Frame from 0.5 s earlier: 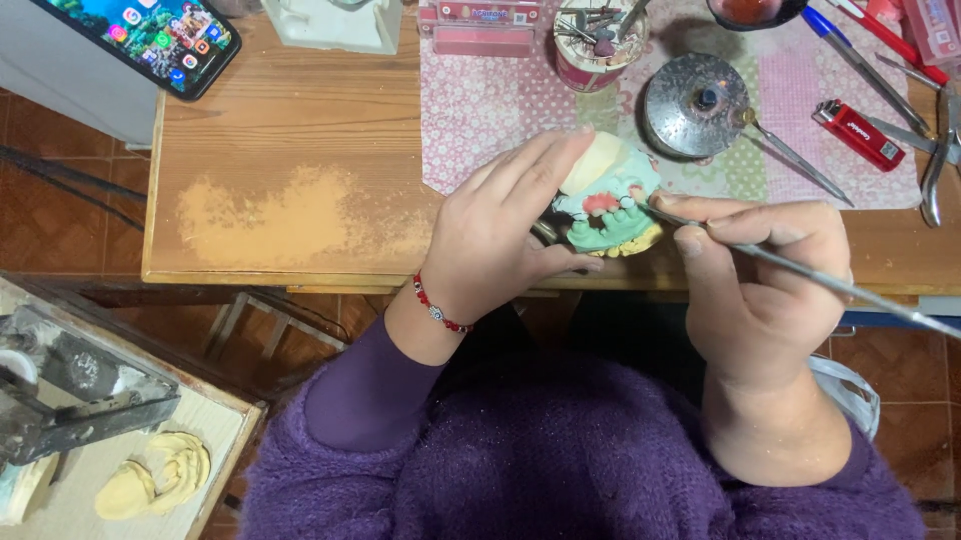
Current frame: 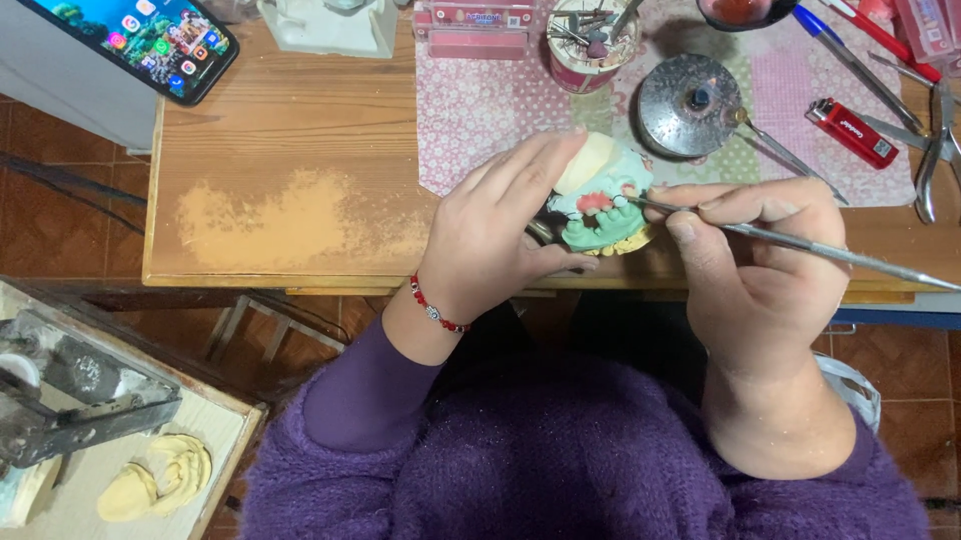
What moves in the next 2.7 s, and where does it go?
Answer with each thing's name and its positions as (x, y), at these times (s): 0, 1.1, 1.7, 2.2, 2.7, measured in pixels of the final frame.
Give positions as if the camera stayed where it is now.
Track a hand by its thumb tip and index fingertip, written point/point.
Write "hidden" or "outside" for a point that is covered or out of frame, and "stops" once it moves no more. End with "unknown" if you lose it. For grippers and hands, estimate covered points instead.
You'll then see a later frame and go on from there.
green and yellow plaster dental model: (601, 195) (587, 220) (583, 225) stops
long metal wax carving tool: (793, 241) (830, 203) (804, 193) (798, 181) (823, 220)
left hand: (590, 267)/(580, 137) (574, 254)/(585, 149) (566, 265)/(582, 152) (564, 268)/(580, 154) (556, 268)/(576, 154)
right hand: (677, 217)/(731, 211) (695, 209)/(743, 194) (676, 212)/(720, 194) (674, 209)/(716, 193) (667, 216)/(696, 218)

